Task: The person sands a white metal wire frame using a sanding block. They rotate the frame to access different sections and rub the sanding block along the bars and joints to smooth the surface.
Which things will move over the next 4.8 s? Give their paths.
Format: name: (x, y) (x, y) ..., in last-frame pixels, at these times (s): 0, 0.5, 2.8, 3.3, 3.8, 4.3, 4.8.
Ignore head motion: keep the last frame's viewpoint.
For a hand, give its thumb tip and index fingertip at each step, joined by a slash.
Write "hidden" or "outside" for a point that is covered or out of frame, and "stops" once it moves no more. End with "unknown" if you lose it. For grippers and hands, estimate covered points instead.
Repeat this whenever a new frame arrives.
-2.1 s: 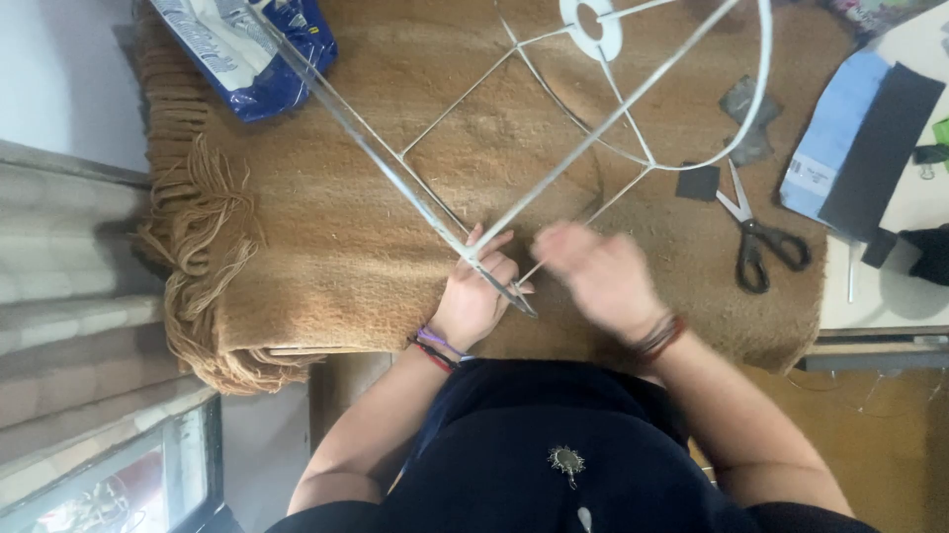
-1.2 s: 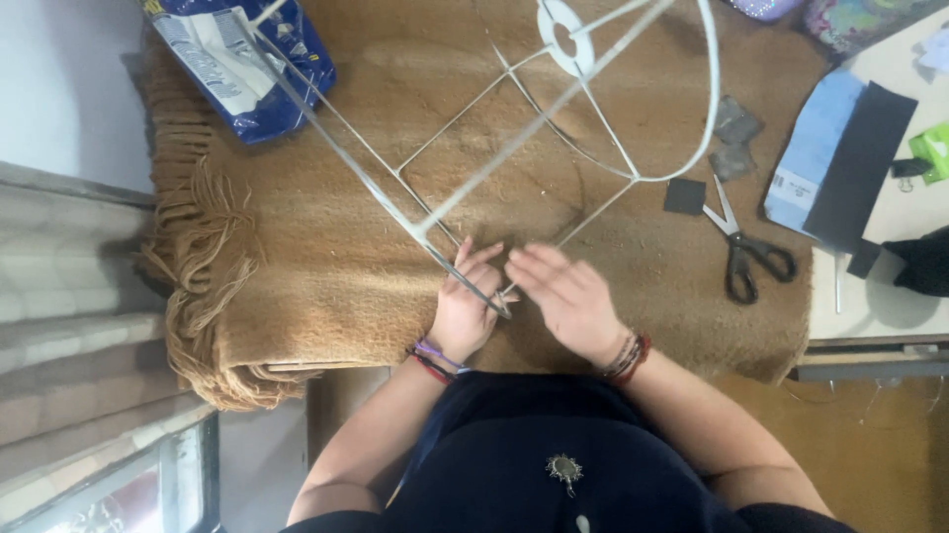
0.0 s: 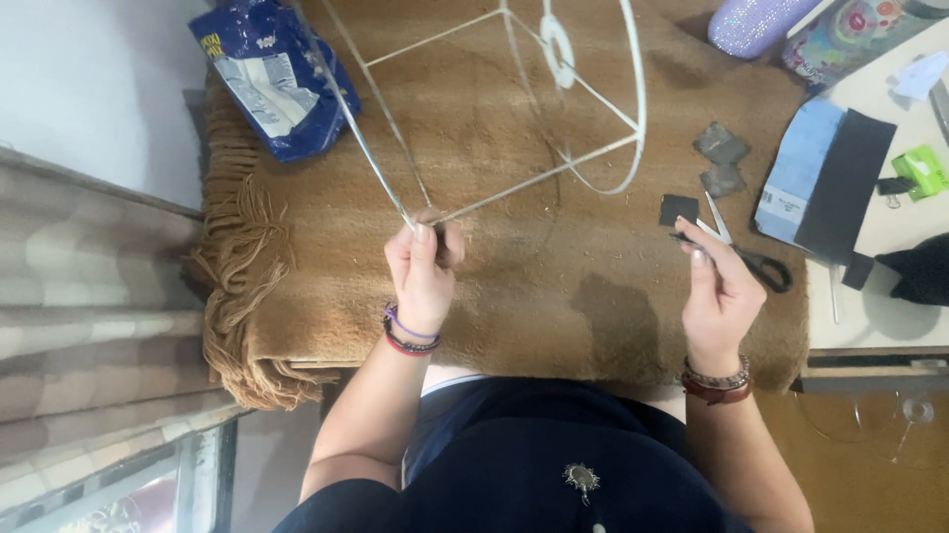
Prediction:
white wire lampshade frame: (482, 81) (564, 101) (558, 73) (558, 72) (575, 57) (511, 64) (551, 108)
small folded blue-backed sandpaper piece: (685, 237) (704, 252) hidden hidden (634, 173) (628, 201) hidden
left hand: (418, 225)/(454, 236) (445, 210)/(478, 245) (568, 263)/(580, 295) (564, 266)/(573, 300) (561, 271)/(563, 293) (547, 255)/(522, 253) (562, 288)/(544, 283)
right hand: (700, 248)/(684, 229) (709, 252)/(692, 229) (690, 169)/(667, 146) (711, 147)/(677, 141) (627, 219)/(606, 214) (633, 203)/(611, 189) (632, 264)/(609, 247)

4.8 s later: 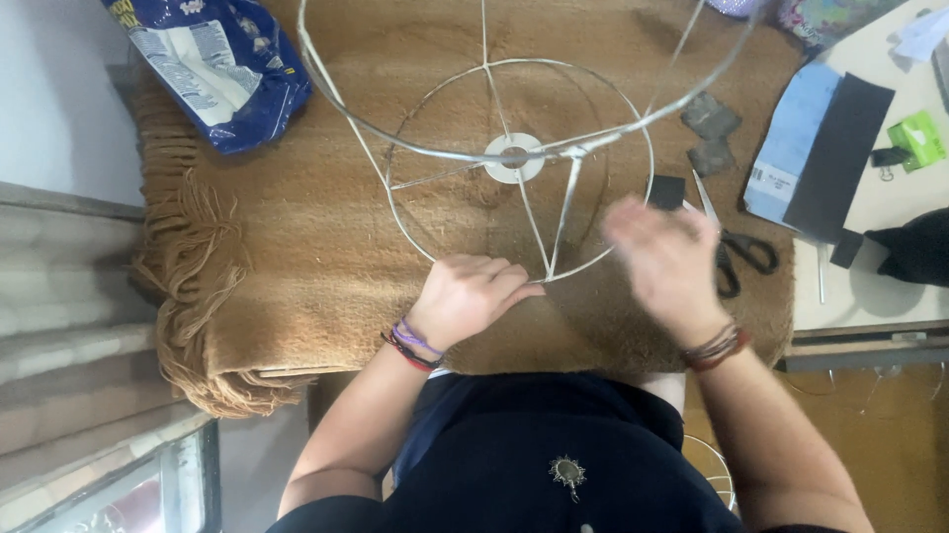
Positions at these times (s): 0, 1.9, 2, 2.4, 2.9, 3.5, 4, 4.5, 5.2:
white wire lampshade frame: (522, 89) (506, 66) (503, 63) (509, 65) (560, 106) (549, 98) (523, 90) (506, 107) (509, 107)
small folded blue-backed sandpaper piece: hidden (578, 238) (621, 203) (563, 252) (623, 240) (664, 237) (625, 243) (623, 245) (597, 225)
left hand: (540, 290)/(520, 284) (547, 267)/(515, 285) (544, 265)/(512, 284) (545, 267)/(508, 288) (550, 293)/(521, 294) (525, 296)/(495, 297) (449, 267)/(429, 254) (411, 239)/(463, 211) (463, 243)/(479, 209)
right hand: (613, 259)/(589, 241) (607, 255)/(578, 243) (673, 229)/(656, 208) (660, 234)/(643, 211) (621, 269)/(600, 257) (686, 246)/(662, 242) (628, 246)/(636, 232) (621, 247)/(616, 237) (602, 251)/(576, 230)

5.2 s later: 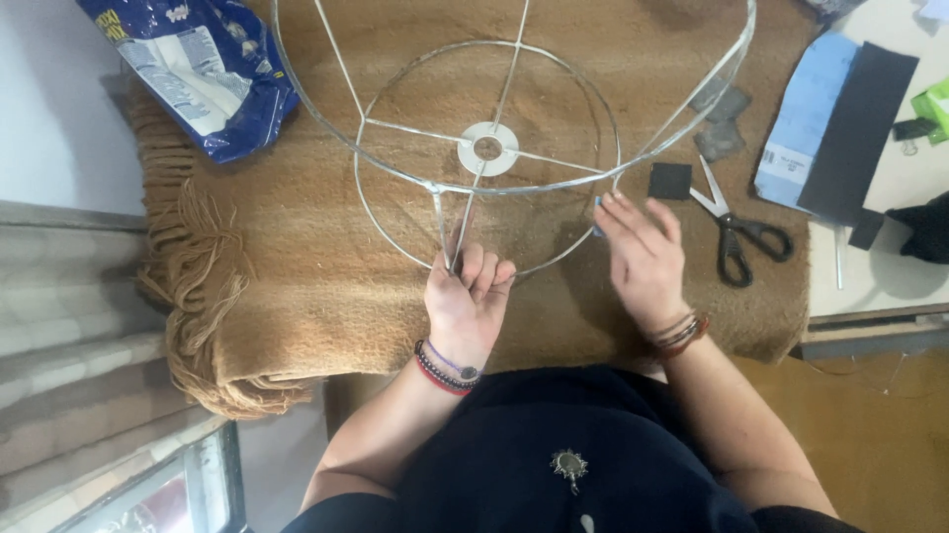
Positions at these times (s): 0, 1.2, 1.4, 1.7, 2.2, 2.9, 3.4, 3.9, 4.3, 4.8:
white wire lampshade frame: (501, 101) (491, 70) (484, 63) (495, 57) (550, 57) (487, 53) (485, 48) (473, 46) (473, 42) (483, 45)
small folded blue-backed sandpaper piece: (599, 218) (555, 250) (588, 216) (577, 216) (622, 202) (573, 239) (568, 230) (601, 185) (624, 165) (605, 206)
left hand: (461, 243)/(477, 207) (460, 232)/(485, 195) (460, 226)/(484, 188) (469, 228)/(498, 191) (493, 302)/(497, 281) (536, 262)/(556, 244) (538, 257)/(556, 243) (534, 250)/(547, 240) (534, 250)/(545, 239) (538, 259)/(547, 247)
right hand: (605, 244)/(578, 223) (625, 236)/(596, 221) (604, 256)/(584, 231) (605, 254)/(580, 230) (636, 218)/(617, 213) (585, 256)/(566, 254) (649, 244)/(627, 225) (616, 237)/(594, 199) (656, 186)/(639, 148) (630, 240)/(596, 218)

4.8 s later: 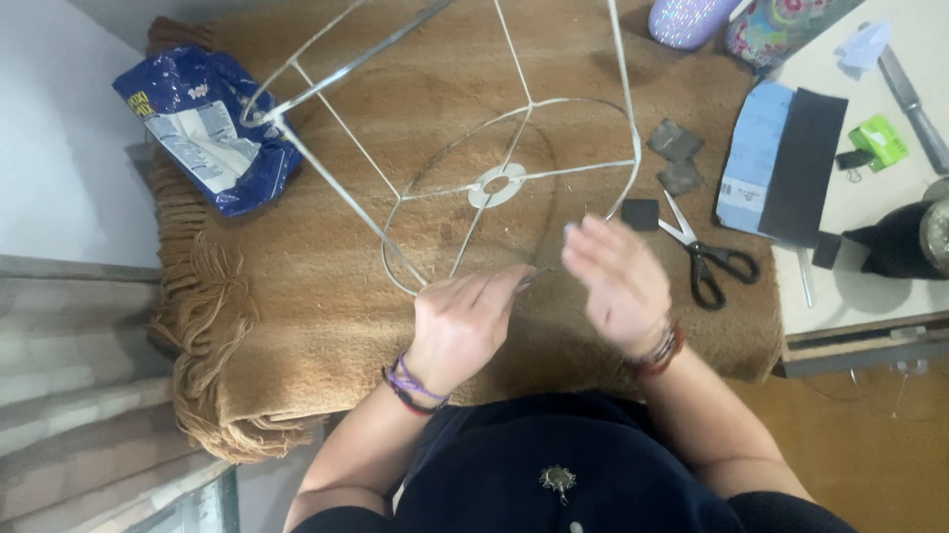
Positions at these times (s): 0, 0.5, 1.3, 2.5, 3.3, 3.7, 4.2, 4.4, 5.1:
white wire lampshade frame: (457, 104) (467, 104) (458, 168) (447, 168) (450, 168) stops
small folded blue-backed sandpaper piece: (572, 232) (598, 223) (613, 262) (608, 265) (575, 270) (562, 282) (574, 272) (594, 272) (582, 275)
left hand: (516, 282)/(524, 271) (520, 294)/(527, 282) (430, 310)/(414, 304) (505, 305)/(485, 314) (510, 310)/(490, 323) (509, 313)/(484, 325) (506, 313)/(479, 329) (507, 313)/(481, 327) (515, 310)/(490, 323)
right hand: (597, 261)/(566, 244) (626, 252)/(596, 233) (626, 261)/(619, 251) (607, 265)/(609, 269) (564, 267)/(578, 254) (549, 276)/(553, 249) (560, 281)/(556, 234) (573, 279)/(583, 254) (569, 282)/(574, 279)

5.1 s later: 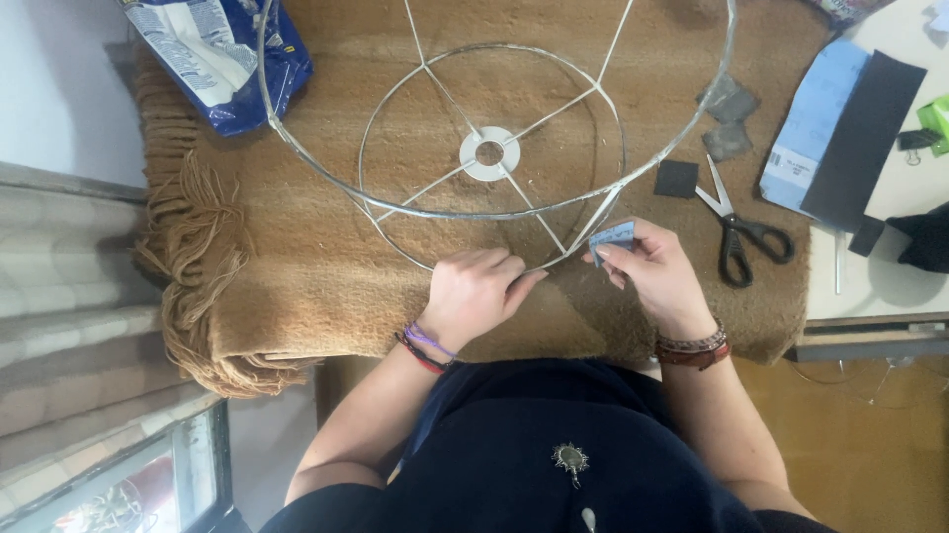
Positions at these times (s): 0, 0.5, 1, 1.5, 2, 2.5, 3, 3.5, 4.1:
white wire lampshade frame: (494, 99) (495, 99) (505, 102) (506, 95) (507, 81) (535, 71) (507, 69) (528, 82) (545, 112)
small folded blue-backed sandpaper piece: (611, 240) (599, 248) (600, 250) (618, 235) (623, 232) (623, 252) (595, 205) (527, 188) (477, 222)
left hand: (539, 271)/(510, 282) (536, 273)/(506, 283) (539, 275)/(509, 284) (539, 275)/(507, 283) (540, 271)/(505, 283) (494, 264)/(448, 251) (442, 235)/(415, 222) (388, 200)/(454, 155) (419, 205)/(476, 169)
right hand: (596, 246)/(601, 243) (579, 238)/(598, 255) (580, 231)/(589, 272) (593, 217)/(595, 262) (599, 219)/(594, 267) (613, 246)/(620, 273) (577, 208)/(579, 193) (537, 194)/(533, 162) (493, 222)/(467, 215)

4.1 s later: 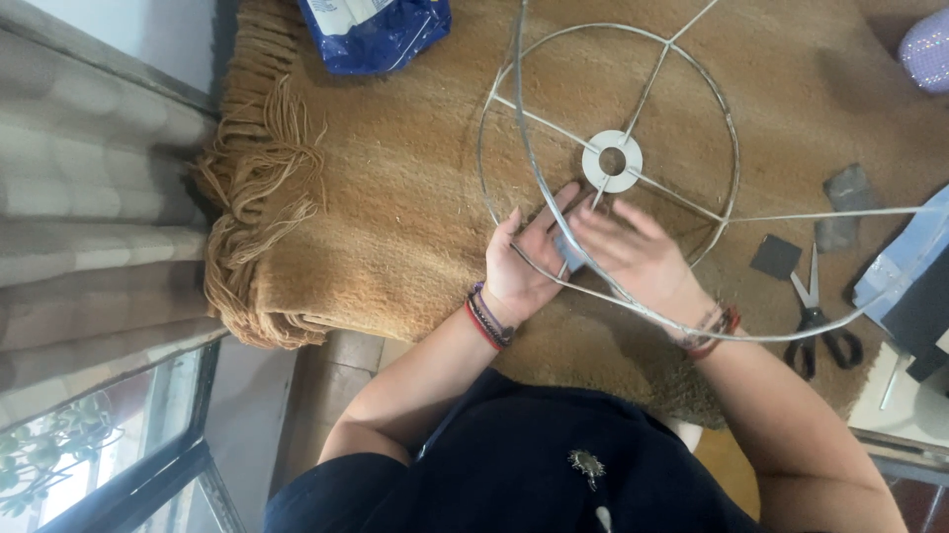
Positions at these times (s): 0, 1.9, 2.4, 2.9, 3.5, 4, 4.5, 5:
white wire lampshade frame: (682, 155) (686, 181) (682, 175) (677, 167) (716, 153) (722, 124) (727, 128) (742, 144)
small folded blue-backed sandpaper piece: (572, 247) (570, 228) (564, 244) (551, 276) (583, 292) (614, 307) (625, 276) (633, 267)
left hand: (514, 210)/(577, 187) (501, 241)/(494, 199) (500, 236)/(494, 197) (510, 236)/(490, 194) (556, 305)/(562, 289) (638, 356)/(595, 336) (647, 361)/(600, 341) (653, 369)/(606, 351)
right hand: (589, 252)/(564, 238) (591, 249)/(571, 233) (585, 276)/(553, 254) (573, 296)/(553, 280) (667, 367)/(647, 361) (639, 319)/(615, 308) (666, 289)/(621, 285) (664, 297)/(627, 278)

